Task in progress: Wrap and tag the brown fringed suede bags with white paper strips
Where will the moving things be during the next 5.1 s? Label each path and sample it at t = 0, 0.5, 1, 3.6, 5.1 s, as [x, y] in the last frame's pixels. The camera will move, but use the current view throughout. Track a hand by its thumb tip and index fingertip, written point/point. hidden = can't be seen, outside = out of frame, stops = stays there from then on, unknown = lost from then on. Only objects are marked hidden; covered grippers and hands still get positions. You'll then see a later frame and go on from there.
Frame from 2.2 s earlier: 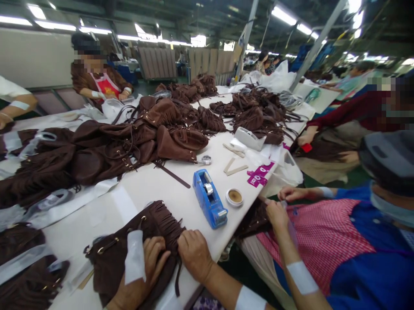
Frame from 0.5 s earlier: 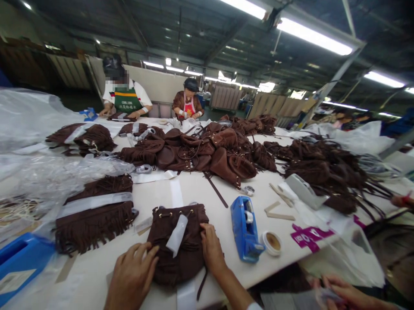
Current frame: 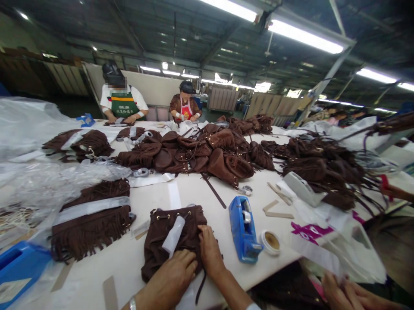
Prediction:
brown fringed suede bag: [173, 243] [175, 245] [176, 246] [177, 235] [178, 235]

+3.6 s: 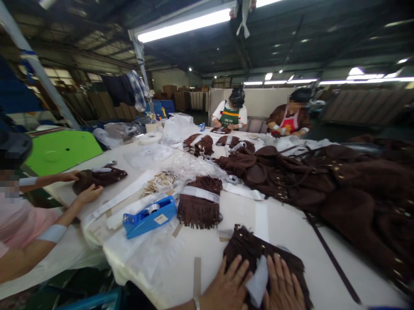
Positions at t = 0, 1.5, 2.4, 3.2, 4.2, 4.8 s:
brown fringed suede bag: [264, 274] [264, 275] [262, 279] [254, 276] stops
left hand: [250, 302]/[251, 275] [247, 268]/[256, 249] [251, 271]/[251, 243] [248, 271]/[253, 246] outside [215, 280]/[215, 277]

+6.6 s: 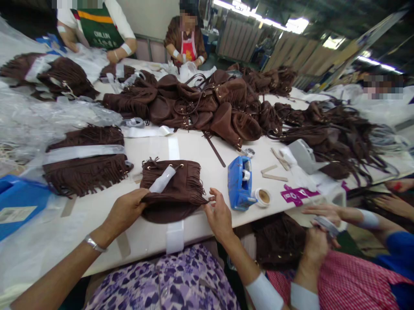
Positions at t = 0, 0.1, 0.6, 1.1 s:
left hand: [145, 202]/[151, 200] [146, 201]/[150, 200] [143, 206]/[150, 197] [138, 208]/[145, 203]
right hand: [207, 204]/[210, 190] [208, 206]/[210, 196] [193, 206]/[197, 206] [195, 207]/[197, 207]

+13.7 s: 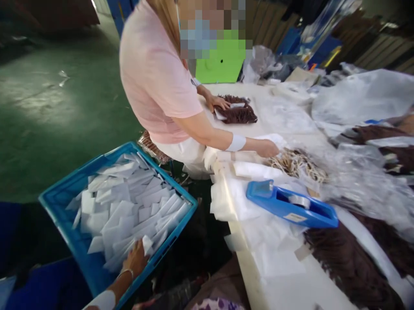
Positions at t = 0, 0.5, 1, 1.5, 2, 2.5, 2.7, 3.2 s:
white folded paper pad: [146, 246] [136, 233] outside outside outside hidden hidden outside
left hand: [153, 245]/[149, 242] [143, 233]/[139, 242] unknown

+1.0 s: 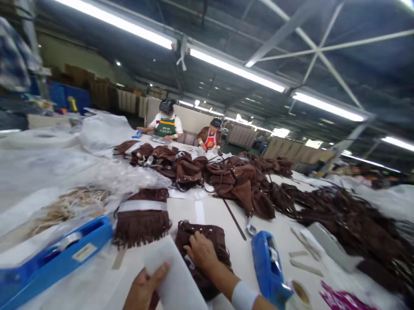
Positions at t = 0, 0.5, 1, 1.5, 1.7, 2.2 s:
brown fringed suede bag: [204, 254] [214, 246] [208, 262] [209, 261] [208, 260] [210, 253]
white folded paper pad: outside [198, 249] [213, 235] [230, 224] [228, 258] [198, 285]
right hand: [188, 248]/[190, 247] [203, 248]/[203, 246] [217, 234]/[207, 240] [235, 232]/[229, 231] [246, 277]/[241, 262] [215, 292]/[209, 281]

